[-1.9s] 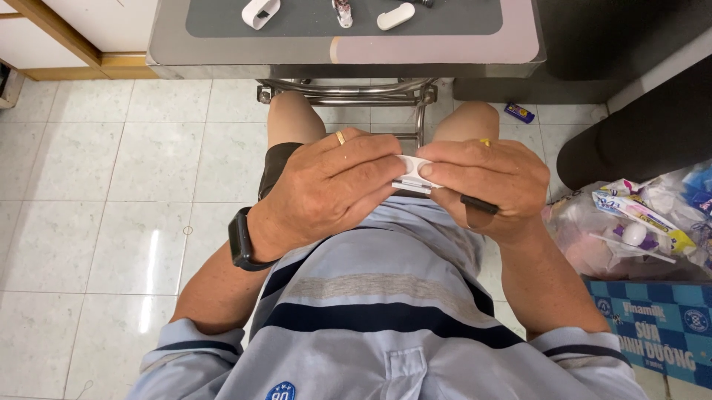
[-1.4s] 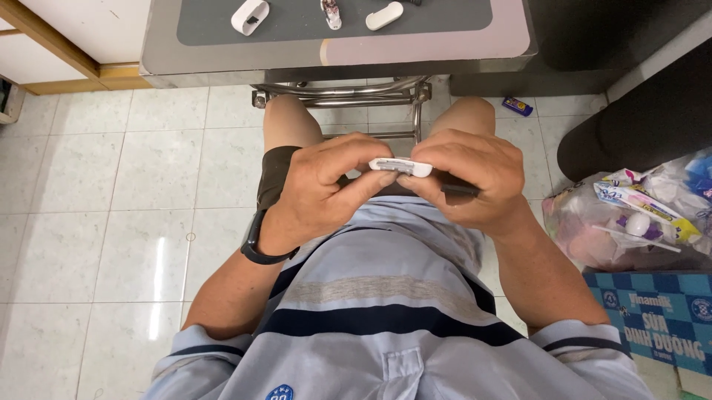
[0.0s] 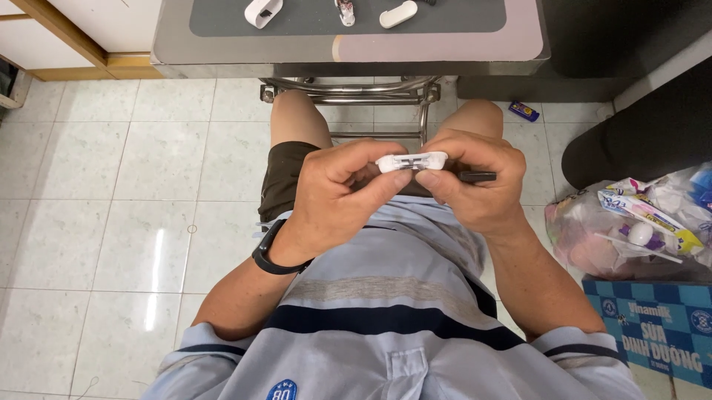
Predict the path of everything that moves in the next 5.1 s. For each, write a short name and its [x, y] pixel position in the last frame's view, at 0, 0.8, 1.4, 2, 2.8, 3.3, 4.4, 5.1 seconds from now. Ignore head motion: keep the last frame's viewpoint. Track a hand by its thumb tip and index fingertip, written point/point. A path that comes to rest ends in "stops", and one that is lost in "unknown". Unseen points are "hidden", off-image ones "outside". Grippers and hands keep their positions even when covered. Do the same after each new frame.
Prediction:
white earbud case lid insert: [412, 161] [412, 169] [411, 169] [410, 168] [411, 167] [409, 160] [415, 146] [415, 142]
small metal hinge: [412, 164] [406, 168] [406, 169] [408, 169] [411, 168] [406, 161] [401, 152] [405, 151]
black-handled pry knife: [475, 177] [468, 194] [468, 194] [471, 186] [473, 182] [469, 178] [479, 156] [482, 145]
left hand: [402, 172]/[405, 155] [399, 172]/[412, 154] [401, 175]/[415, 152] [400, 172]/[412, 154] [403, 170]/[392, 139] [397, 166]/[402, 148] [394, 155]/[397, 139] [394, 157]/[398, 137]
right hand: [417, 167]/[422, 170] [411, 171]/[421, 176] [412, 173]/[421, 177] [411, 170]/[417, 171] [412, 171]/[419, 165] [408, 160]/[414, 159] [413, 154]/[415, 146] [423, 145]/[414, 139]

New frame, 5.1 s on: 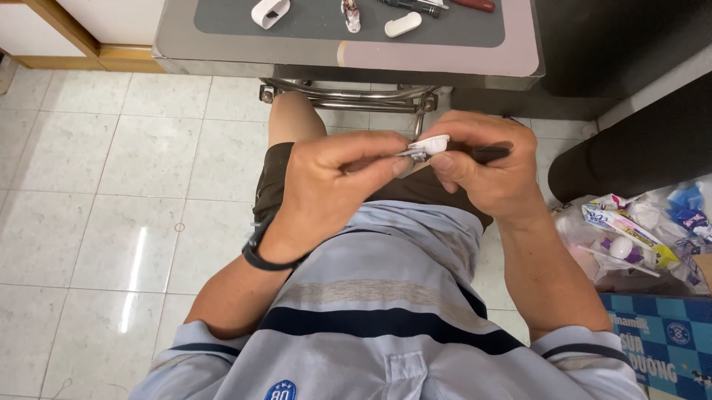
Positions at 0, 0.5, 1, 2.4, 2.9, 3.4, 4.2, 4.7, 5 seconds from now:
white earbud case lid insert: [423, 147] [424, 146] [416, 149] [432, 157] [425, 166] [420, 168] [405, 155] stops
small metal hinge: [413, 156] [415, 151] [406, 150] [426, 183] [425, 186] [420, 206] [409, 190] [396, 164] [399, 157]
black-handled pry knife: [487, 153] [484, 147] [481, 160] [503, 156] [497, 165] [499, 170] [481, 181] [475, 175] [475, 169]
left hand: [402, 160]/[407, 141] [402, 158]/[405, 149] [402, 159]/[401, 144] [409, 187]/[414, 186] [405, 190]/[410, 190] [403, 210]/[411, 210] [395, 188]/[403, 194] [387, 171]/[388, 159] [389, 162]/[390, 152]
right hand: [430, 150]/[422, 144] [431, 154]/[421, 141] [422, 158]/[418, 152] [450, 167]/[433, 160] [447, 178]/[430, 163] [439, 181]/[430, 162] [416, 170]/[417, 152] [415, 166]/[408, 158] [416, 164]/[410, 160]

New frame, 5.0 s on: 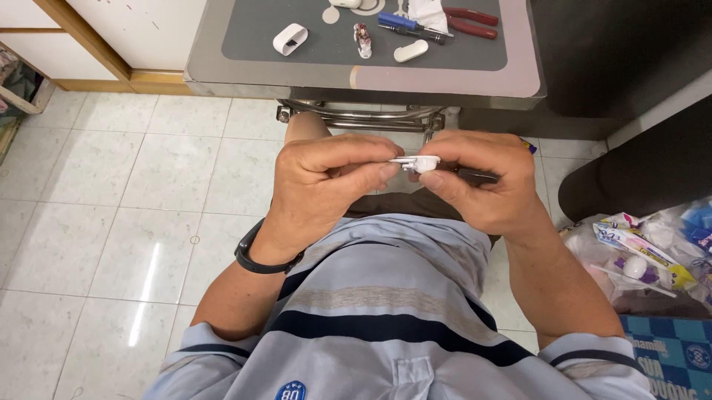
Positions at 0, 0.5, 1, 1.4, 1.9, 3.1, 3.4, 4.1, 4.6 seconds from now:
white earbud case lid insert: [414, 163] [412, 170] [408, 176] [411, 171] [419, 168] [412, 181] [412, 182] [415, 190] [415, 175]
small metal hinge: [405, 164] [407, 172] [400, 177] [404, 172] [418, 165] [412, 197] [413, 198] [416, 208] [413, 176]
black-handled pry knife: [475, 176] [470, 183] [461, 194] [462, 184] [477, 178] [480, 208] [478, 212] [484, 215] [471, 192]
left hand: [396, 169]/[397, 160] [398, 171]/[396, 172] [395, 184]/[399, 165] [403, 176]/[406, 171] [408, 182]/[409, 163] [399, 186]/[406, 179] [398, 184]/[407, 180] [398, 196]/[408, 190] [399, 179]/[403, 172]
right hand: [420, 170]/[415, 168] [408, 177]/[411, 170] [400, 182]/[410, 171] [402, 180]/[411, 173] [417, 173]/[425, 162] [422, 180]/[424, 185] [423, 179]/[423, 187] [424, 193]/[424, 195] [423, 174]/[427, 174]

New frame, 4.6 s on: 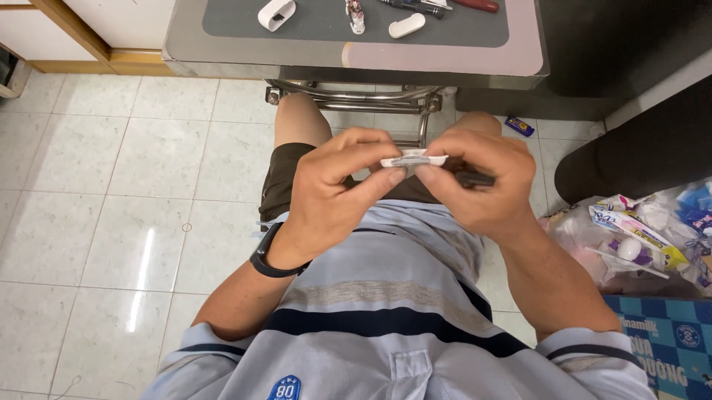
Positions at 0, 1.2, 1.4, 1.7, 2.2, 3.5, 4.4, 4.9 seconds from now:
white earbud case lid insert: [414, 160] [383, 149] [377, 147] [372, 136] [385, 183] [419, 187] [405, 159] [398, 171]
small metal hinge: [412, 161] [385, 144] [379, 143] [371, 136] [374, 187] [409, 185] [401, 160] [392, 176]
black-handled pry knife: [473, 178] [442, 128] [431, 128] [428, 135] [455, 186] [469, 206] [472, 157] [469, 158]
left hand: [397, 165]/[401, 157] [371, 145]/[386, 163] [364, 144]/[381, 159] [356, 136]/[375, 149] [363, 187]/[373, 204] [400, 188]/[406, 191] [399, 163]/[407, 170] [395, 185]/[404, 180]
right hand: [421, 158]/[427, 159] [395, 132]/[387, 140] [394, 127]/[383, 138] [398, 122]/[380, 134] [376, 195]/[383, 178] [408, 189]/[426, 193] [435, 150]/[414, 145] [407, 165]/[400, 166]

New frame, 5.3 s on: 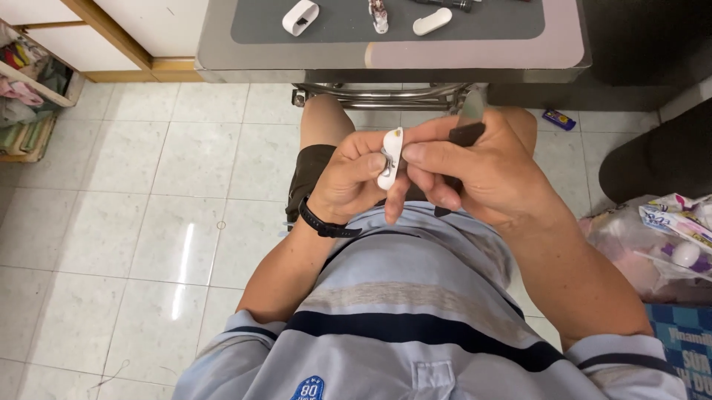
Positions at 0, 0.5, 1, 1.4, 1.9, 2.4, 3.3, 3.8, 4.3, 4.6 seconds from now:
white earbud case lid insert: [390, 158] [384, 150] [392, 144] [398, 144] [405, 140] [404, 149] [416, 154] [429, 142] [434, 132] [434, 143]
small metal hinge: [386, 166] [382, 155] [391, 150] [394, 145] [401, 139] [402, 151] [405, 159] [426, 175] [435, 168] [436, 173]
black-handled pry knife: [463, 138] [453, 130] [460, 123] [465, 123] [479, 120] [479, 129] [495, 142] [516, 140] [503, 129] [505, 139]
left hand: [380, 161]/[422, 154] [377, 152]/[409, 153] [384, 146]/[411, 156] [387, 145]/[414, 157] [394, 139]/[414, 156] [397, 152]/[414, 164] [412, 172]/[420, 142] [407, 176]/[415, 174] [415, 165]/[427, 172] [419, 171]/[434, 180]
right hand: [409, 152]/[391, 149] [395, 136]/[387, 144] [404, 125]/[400, 140] [407, 120]/[420, 157] [418, 127]/[411, 131] [416, 137]/[413, 145] [430, 157]/[421, 154] [461, 144]/[444, 135] [467, 125]/[448, 107] [458, 141]/[441, 130]

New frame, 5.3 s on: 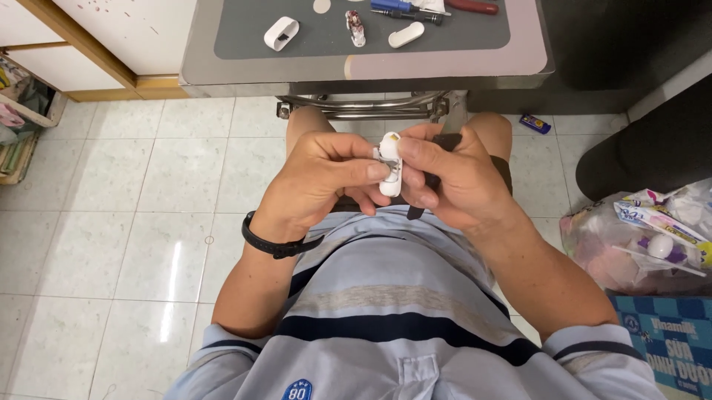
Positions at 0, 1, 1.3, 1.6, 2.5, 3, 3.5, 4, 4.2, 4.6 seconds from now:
white earbud case lid insert: [390, 164] [400, 167] [412, 181] [418, 180] [418, 179] [415, 173] [410, 170] [406, 168] [403, 168] [400, 180]
small metal hinge: [387, 168] [387, 173] [399, 185] [406, 184] [415, 175] [414, 169] [410, 170] [406, 169] [403, 170] [394, 196]
black-handled pry knife: [439, 150] [451, 155] [460, 171] [471, 178] [479, 186] [476, 185] [465, 184] [458, 192] [455, 196] [446, 221]
left hand: [387, 173]/[391, 164] [395, 182]/[398, 172] [404, 191]/[412, 177] [405, 199]/[399, 160] [407, 188]/[415, 172] [406, 183]/[406, 175] [401, 176]/[396, 171] [397, 176]/[392, 175] [393, 175]/[390, 173] [386, 179]/[393, 175]
right hand: [404, 145]/[392, 147] [402, 182]/[404, 154] [401, 198]/[407, 186] [409, 194]/[420, 187] [417, 189]/[429, 183] [417, 170]/[427, 168] [415, 164]/[412, 152] [412, 168]/[417, 151] [409, 168]/[416, 154] [418, 185]/[418, 170]

